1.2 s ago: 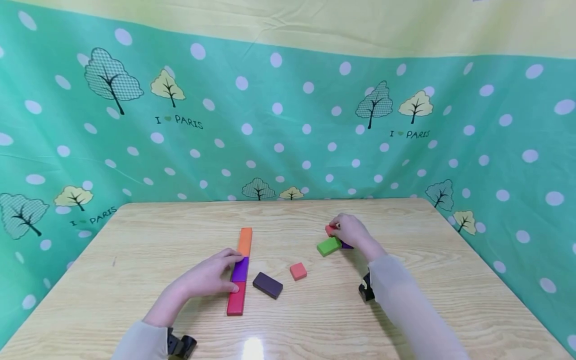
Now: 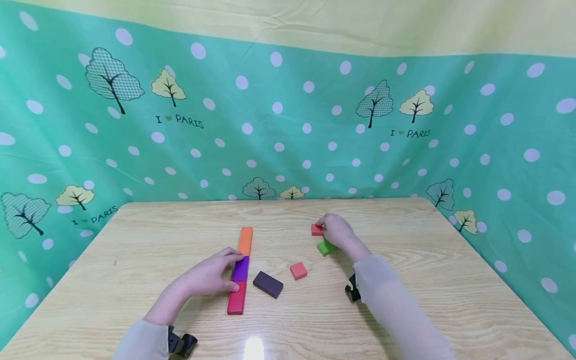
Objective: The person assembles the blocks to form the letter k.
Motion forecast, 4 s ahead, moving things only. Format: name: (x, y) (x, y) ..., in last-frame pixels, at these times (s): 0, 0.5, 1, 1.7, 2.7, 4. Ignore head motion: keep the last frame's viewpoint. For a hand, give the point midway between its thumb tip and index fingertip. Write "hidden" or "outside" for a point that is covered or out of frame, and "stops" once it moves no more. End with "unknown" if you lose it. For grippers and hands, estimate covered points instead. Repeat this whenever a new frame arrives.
small coral-red square block: (318, 230) (309, 230) (304, 231) (295, 230) (284, 229) (271, 226)
right hand: (317, 229) (307, 229) (301, 229) (293, 229) (283, 228) (268, 225)

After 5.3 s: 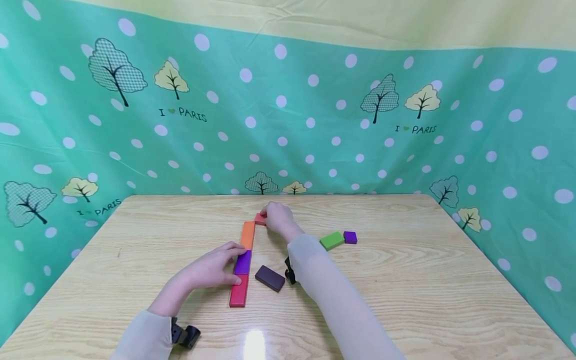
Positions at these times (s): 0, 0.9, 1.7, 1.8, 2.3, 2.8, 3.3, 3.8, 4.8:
right hand: (258, 217) (255, 217) (250, 217) (250, 216) (250, 215) (248, 215) (250, 218) (252, 227) (260, 259)

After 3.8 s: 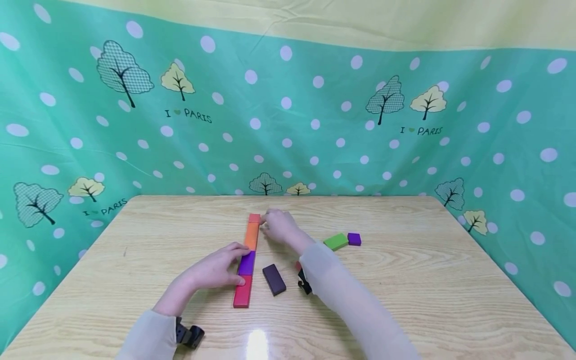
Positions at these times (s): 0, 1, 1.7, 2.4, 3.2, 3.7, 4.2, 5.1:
right hand: (256, 228) (264, 260) (267, 278) (267, 284) (265, 284) (263, 284) stops

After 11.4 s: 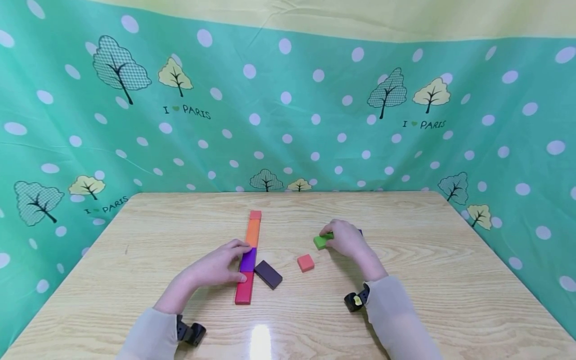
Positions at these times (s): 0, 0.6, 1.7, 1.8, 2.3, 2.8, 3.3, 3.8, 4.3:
green rectangular block: (324, 240) (319, 242) (308, 244) (308, 244) (305, 245) (304, 245) (305, 245) (305, 245) (300, 246)
right hand: (320, 241) (314, 242) (306, 244) (305, 244) (302, 244) (302, 244) (302, 245) (302, 245) (297, 245)

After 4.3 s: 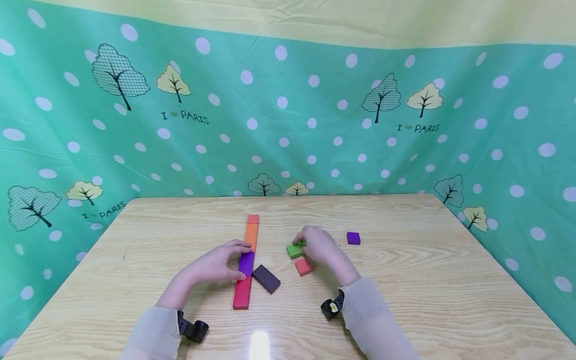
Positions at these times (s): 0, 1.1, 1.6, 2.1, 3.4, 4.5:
green rectangular block: (297, 249) (284, 252) (278, 253) (274, 254) (266, 255) (265, 255)
right hand: (294, 248) (281, 251) (275, 252) (270, 252) (263, 254) (261, 253)

